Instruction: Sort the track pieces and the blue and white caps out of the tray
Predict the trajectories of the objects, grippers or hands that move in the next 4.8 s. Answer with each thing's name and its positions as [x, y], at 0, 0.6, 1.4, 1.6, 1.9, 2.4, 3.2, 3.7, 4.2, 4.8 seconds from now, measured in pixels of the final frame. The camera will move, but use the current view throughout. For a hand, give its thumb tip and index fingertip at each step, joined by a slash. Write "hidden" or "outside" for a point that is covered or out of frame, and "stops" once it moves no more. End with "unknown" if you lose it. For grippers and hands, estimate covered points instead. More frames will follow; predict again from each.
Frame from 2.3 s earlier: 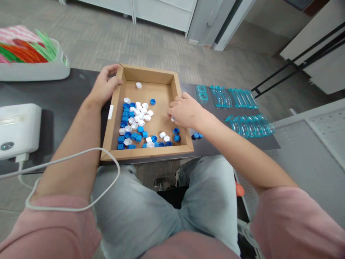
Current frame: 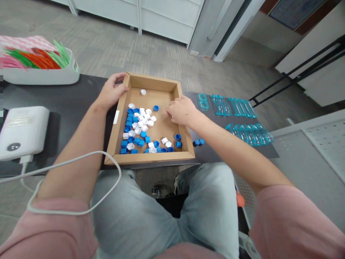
white hexagonal cap: hidden [191, 99] [191, 106] [191, 106] [191, 106] [191, 106] hidden hidden hidden hidden
white hexagonal cap: hidden hidden hidden hidden hidden [149, 115] [190, 112] [187, 111] hidden hidden
white hexagonal cap: hidden hidden hidden hidden hidden hidden hidden hidden [146, 122] [164, 111]
left hand: [134, 88]/[125, 75] [132, 89]/[125, 75] [99, 120]/[95, 110] [100, 128]/[93, 114] [97, 126]/[87, 113] [98, 126]/[89, 112] [92, 126]/[88, 113] [95, 126]/[87, 113] [97, 126]/[89, 111] [99, 126]/[90, 111]
right hand: [166, 117]/[167, 116] [187, 103]/[186, 96] [195, 115]/[195, 108] [194, 114]/[196, 109] [193, 101]/[192, 99] [152, 119]/[147, 118] [187, 116]/[189, 108] [184, 115]/[186, 106] [169, 112]/[165, 109] [165, 116]/[164, 111]

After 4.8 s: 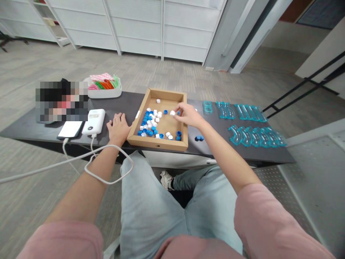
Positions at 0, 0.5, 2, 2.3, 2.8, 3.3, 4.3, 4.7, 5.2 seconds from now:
white hexagonal cap: [172, 113] [200, 117] hidden hidden hidden hidden hidden hidden hidden
white hexagonal cap: hidden hidden [172, 114] [203, 120] [199, 116] [198, 115] hidden hidden hidden
white hexagonal cap: hidden hidden hidden hidden hidden hidden [202, 118] [194, 117] hidden
blue hexagonal cap: [178, 113] [178, 113] [178, 113] [178, 113] [178, 113] [178, 113] [178, 113] [178, 113] [187, 117]
right hand: [174, 116]/[173, 113] [199, 120]/[200, 117] [171, 115]/[170, 115] [201, 120]/[204, 120] [201, 117]/[204, 114] [168, 116]/[164, 113] [200, 119]/[202, 119] [192, 118]/[193, 113] [170, 114]/[172, 113]

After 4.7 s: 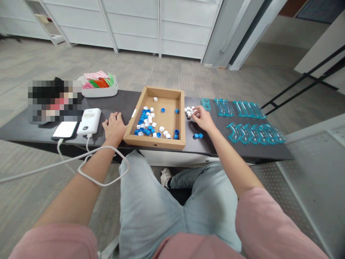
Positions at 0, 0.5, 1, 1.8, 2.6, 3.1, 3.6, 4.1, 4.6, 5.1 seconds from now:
blue hexagonal cap: [177, 111] [185, 115] [195, 119] [195, 136] hidden hidden hidden hidden hidden hidden
white hexagonal cap: [162, 129] [162, 129] [162, 129] [162, 129] [165, 123] [195, 117] hidden hidden hidden hidden
white hexagonal cap: hidden hidden hidden hidden hidden [153, 125] [153, 125] [152, 125] [194, 116] [195, 116]
right hand: [190, 116]/[191, 111] [167, 113]/[170, 111] [191, 117]/[194, 116] [195, 132]/[197, 125] [161, 125]/[160, 125] [193, 121]/[195, 120] [188, 117]/[186, 116] [153, 129]/[152, 127] [192, 119]/[196, 117] [198, 114]/[199, 114]

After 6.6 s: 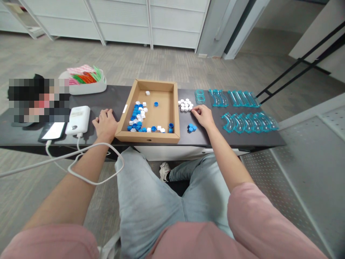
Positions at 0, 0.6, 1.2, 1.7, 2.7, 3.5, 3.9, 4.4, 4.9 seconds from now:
blue hexagonal cap: [171, 126] [180, 119] [190, 112] [195, 125] [195, 125] [195, 125] [195, 125] [195, 125] hidden
white hexagonal cap: [159, 127] [159, 127] [159, 127] [159, 127] [194, 103] [195, 109] stops
blue hexagonal cap: [154, 129] [154, 129] [154, 129] [154, 129] [154, 129] [154, 129] [157, 127] [194, 107] [199, 132]
right hand: [191, 111]/[193, 112] [168, 124]/[168, 124] [187, 113]/[191, 111] [196, 119]/[198, 120] [191, 106]/[194, 102] [154, 126]/[151, 125] [158, 131]/[154, 129] [191, 109]/[190, 105] [191, 136]/[196, 120]

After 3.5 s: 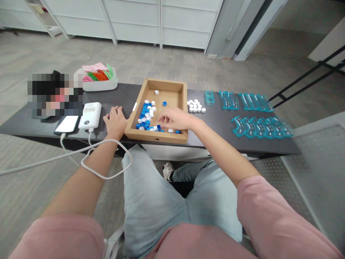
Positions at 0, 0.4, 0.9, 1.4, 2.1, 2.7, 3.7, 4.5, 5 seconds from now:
blue hexagonal cap: [160, 127] [164, 126] [203, 108] [207, 134] hidden hidden hidden hidden hidden
white hexagonal cap: [171, 130] [171, 130] [171, 130] [171, 130] [171, 130] [170, 128] [201, 108] hidden hidden
right hand: [162, 126]/[159, 124] [165, 130]/[161, 128] [201, 111]/[200, 106] [199, 138]/[204, 122] [189, 123]/[191, 116] [169, 129]/[167, 130] [195, 114]/[197, 105] [194, 128]/[192, 124] [176, 109]/[175, 108]

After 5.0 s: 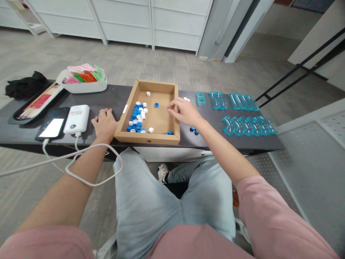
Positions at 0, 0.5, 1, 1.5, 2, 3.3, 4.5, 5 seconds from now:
blue hexagonal cap: [156, 105] [154, 108] [204, 125] [202, 128] [202, 129] [202, 129] hidden hidden
blue hexagonal cap: hidden hidden hidden hidden hidden [144, 123] [208, 129] [199, 133]
left hand: [115, 117]/[111, 110] [118, 116]/[112, 109] [117, 116]/[111, 110] [127, 132]/[123, 122] [146, 130]/[138, 122] [144, 144]/[138, 133] [113, 121]/[113, 116] [112, 122]/[113, 116]
right hand: [168, 110]/[166, 109] [155, 110]/[150, 108] [202, 125]/[207, 124] [203, 126]/[204, 124] [206, 123]/[205, 124] [209, 118]/[206, 122] [205, 131]/[205, 127] [196, 125]/[196, 119]

